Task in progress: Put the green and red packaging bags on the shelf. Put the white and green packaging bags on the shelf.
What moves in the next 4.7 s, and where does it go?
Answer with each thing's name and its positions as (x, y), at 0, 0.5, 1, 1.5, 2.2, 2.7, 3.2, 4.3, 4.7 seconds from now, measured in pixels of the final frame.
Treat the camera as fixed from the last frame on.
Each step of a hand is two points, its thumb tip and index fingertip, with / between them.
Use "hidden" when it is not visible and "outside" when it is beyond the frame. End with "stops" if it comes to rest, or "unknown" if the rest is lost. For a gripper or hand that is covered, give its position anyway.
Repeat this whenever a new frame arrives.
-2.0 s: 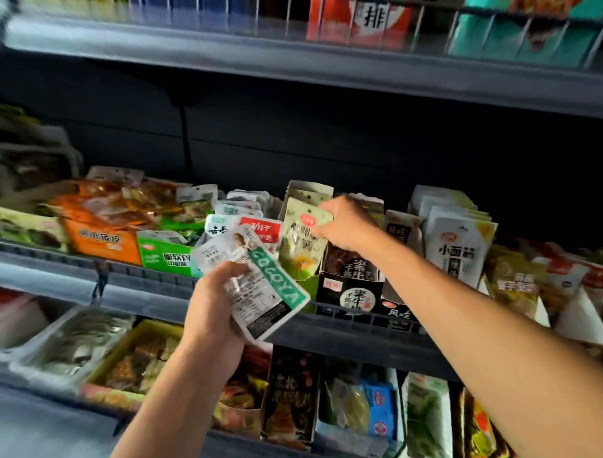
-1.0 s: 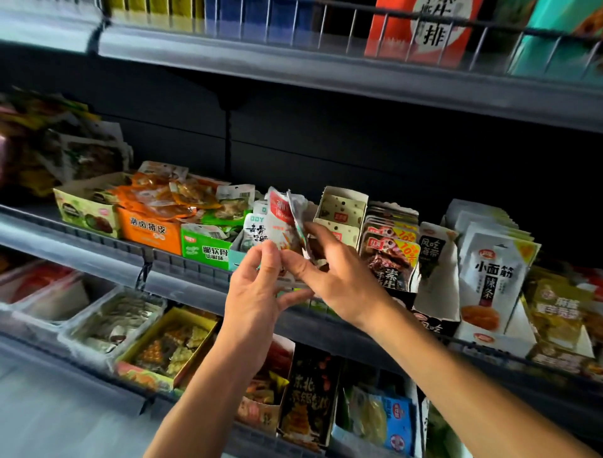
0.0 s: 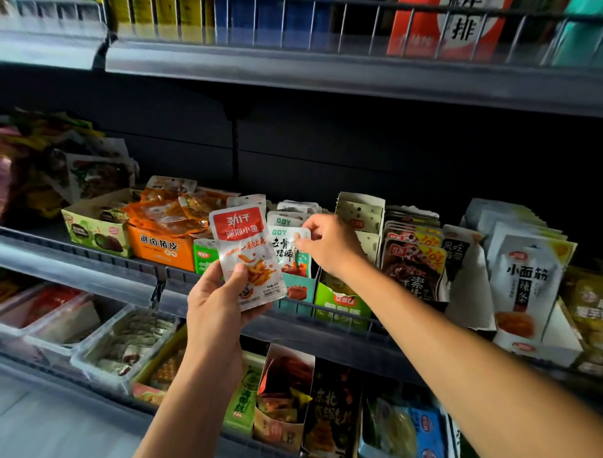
red and white fish snack pouch: (248, 257) (383, 281) outside outside outside stops
left hand: (244, 266)/(253, 253) (396, 296)/(406, 288) outside outside outside outside outside outside outside
right hand: (295, 239)/(301, 239) (434, 271)/(417, 273) outside outside outside outside outside outside outside

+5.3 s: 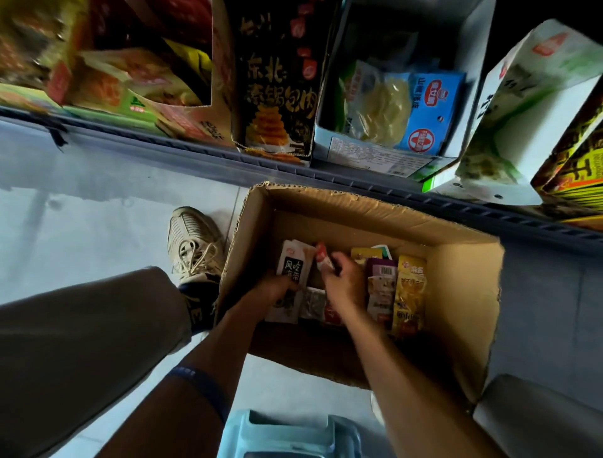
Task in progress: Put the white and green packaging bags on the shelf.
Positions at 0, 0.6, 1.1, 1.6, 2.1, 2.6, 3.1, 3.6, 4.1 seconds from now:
red and white fish snack pouch: (325, 264) (359, 274) (563, 244) hidden hidden hidden hidden hidden hidden
red and white fish snack pouch: hidden (339, 254) (470, 274) hidden hidden hidden hidden hidden hidden
white and black seaweed pouches: (290, 280) (286, 257) (411, 242) hidden hidden hidden hidden hidden hidden
left hand: (293, 285)/(285, 278) (303, 262)/(296, 252) (520, 269)/(514, 202) unknown
right hand: (322, 264)/(325, 258) (351, 269)/(358, 257) outside/(602, 202) unknown

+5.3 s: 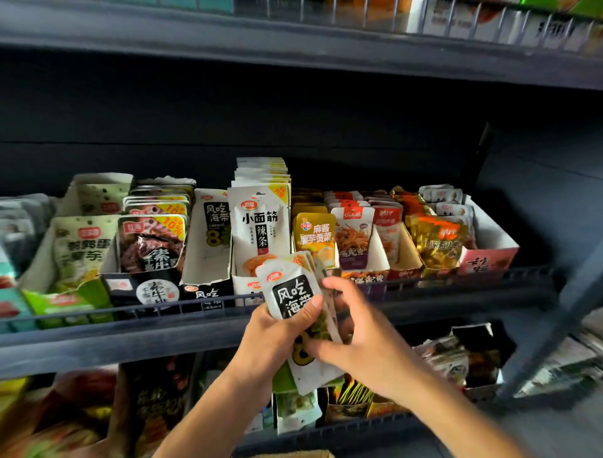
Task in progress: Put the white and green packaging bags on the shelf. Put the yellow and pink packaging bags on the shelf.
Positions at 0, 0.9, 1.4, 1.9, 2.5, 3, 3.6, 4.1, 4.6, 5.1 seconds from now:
white and black seaweed pouches: (301, 321) (235, 301) (160, 274) (217, 186) (213, 224) stops
light green quail egg snack pouch: (285, 376) (156, 313) (88, 330) (42, 298) (76, 292) (141, 278) (63, 260) stops
left hand: (318, 303)/(322, 300) (199, 307)/(199, 287) (139, 327)/(142, 307) (87, 284)/(79, 272) (86, 299)/(98, 265) (139, 283)/(138, 255) (37, 324)/(41, 278) (136, 440)/(142, 399) outside outside
right hand: (300, 344)/(308, 288) (215, 293)/(211, 274) (161, 241)/(165, 227) (224, 177)/(229, 150) (219, 190)/(213, 178) (151, 247)/(161, 239) (79, 246)/(99, 217) outside outside outside

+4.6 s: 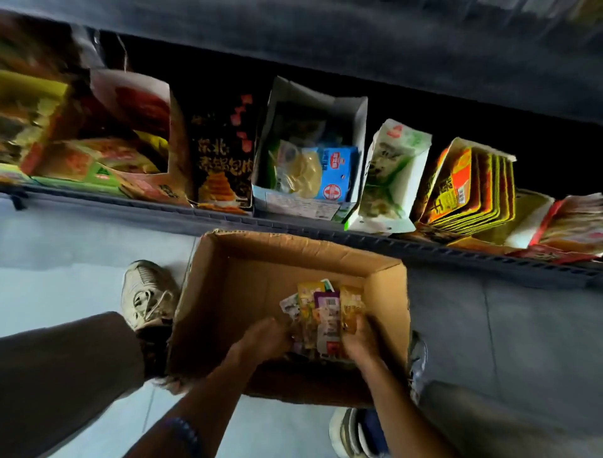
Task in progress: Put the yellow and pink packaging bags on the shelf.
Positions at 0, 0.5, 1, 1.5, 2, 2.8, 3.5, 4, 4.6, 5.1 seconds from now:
pink and white snack pouch: hidden hidden (311, 331) (337, 296) (502, 184) (475, 166) hidden hidden hidden outside
gold and orange fish snack pouch: (351, 312) (337, 309) (281, 321) (290, 312) (308, 227) (391, 95) hidden hidden hidden outside
yellow konjac snack pouch: hidden hidden (291, 280) (297, 264) (323, 120) outside hidden hidden hidden hidden
purple and white squid snack pouch: (329, 325) (321, 306) (263, 286) (262, 274) (244, 141) (250, 19) hidden hidden hidden outside
left hand: (297, 336)/(296, 328) (341, 323)/(330, 307) (285, 314)/(279, 302) (295, 302)/(297, 285) (321, 195)/(322, 161) (451, 150)/(426, 109) unknown
right hand: (340, 324)/(347, 310) (351, 353)/(331, 327) (334, 338)/(338, 323) (334, 305)/(327, 295) (557, 143)/(567, 131) (498, 128)/(496, 80) unknown

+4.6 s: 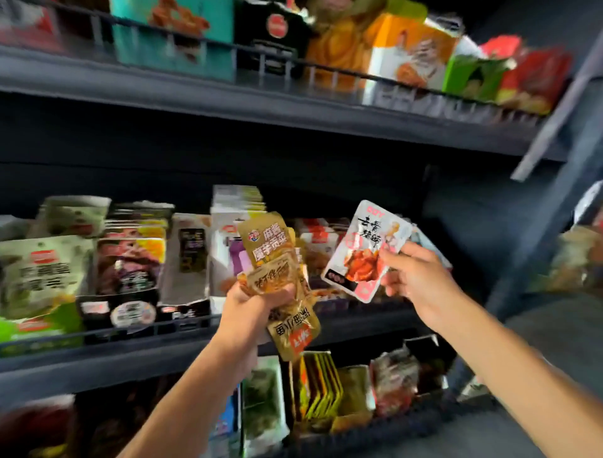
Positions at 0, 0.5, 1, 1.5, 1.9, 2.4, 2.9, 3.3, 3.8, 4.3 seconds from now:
pink and white snack pouch: (367, 251) (433, 233) (408, 245) stops
gold and orange fish snack pouch: (285, 307) (358, 289) (325, 299) (242, 348) (322, 278) (405, 262) (400, 267) (392, 266) stops
yellow konjac snack pouch: (268, 242) (353, 234) (306, 246) (198, 296) (239, 301) (301, 298) (305, 297) (303, 300) (311, 310) (289, 266)
purple and white squid snack pouch: (241, 259) (312, 250) (271, 267) (189, 356) (211, 334) (259, 323) (259, 323) (259, 325) (266, 316) (241, 318)
yellow konjac snack pouch: hidden hidden hidden hidden hidden hidden hidden hidden (269, 262) (234, 257)
left hand: (294, 294)/(293, 278) (370, 275)/(364, 265) (336, 288)/(334, 276) (200, 314)/(215, 311) (232, 297)/(238, 294) (290, 294)/(291, 293) (292, 293)/(294, 292) (291, 296)/(292, 294) (295, 307)/(295, 302) (251, 298)/(251, 293)
right hand: (376, 255)/(374, 250) (439, 237)/(437, 234) (324, 308)/(327, 273) (242, 352)/(250, 333) (345, 295)/(345, 283) (416, 248)/(409, 244) (414, 251)/(404, 245) (400, 260)/(394, 249) (306, 306)/(308, 293) (292, 266)/(298, 254)

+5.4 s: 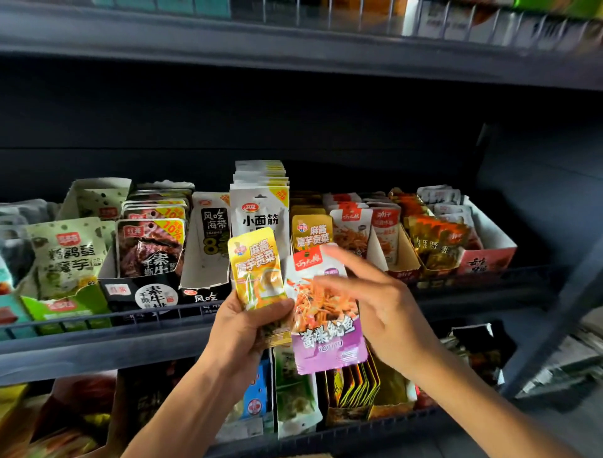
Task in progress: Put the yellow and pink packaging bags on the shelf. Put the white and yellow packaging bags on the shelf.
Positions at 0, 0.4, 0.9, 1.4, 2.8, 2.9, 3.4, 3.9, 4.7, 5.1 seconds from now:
purple and white squid snack pouch: (323, 310) (339, 316) (353, 245) (361, 231) (361, 231) (361, 231) hidden hidden hidden hidden
yellow konjac snack pouch: (259, 283) (277, 285) (276, 290) (299, 261) (318, 253) stops
left hand: (295, 312)/(284, 285) (309, 308)/(299, 287) (272, 304)/(285, 287) (295, 281)/(291, 258) outside outside outside outside outside outside
right hand: (346, 292)/(315, 271) (338, 302)/(327, 284) (366, 240)/(370, 222) (297, 255)/(296, 244) outside outside outside outside outside outside

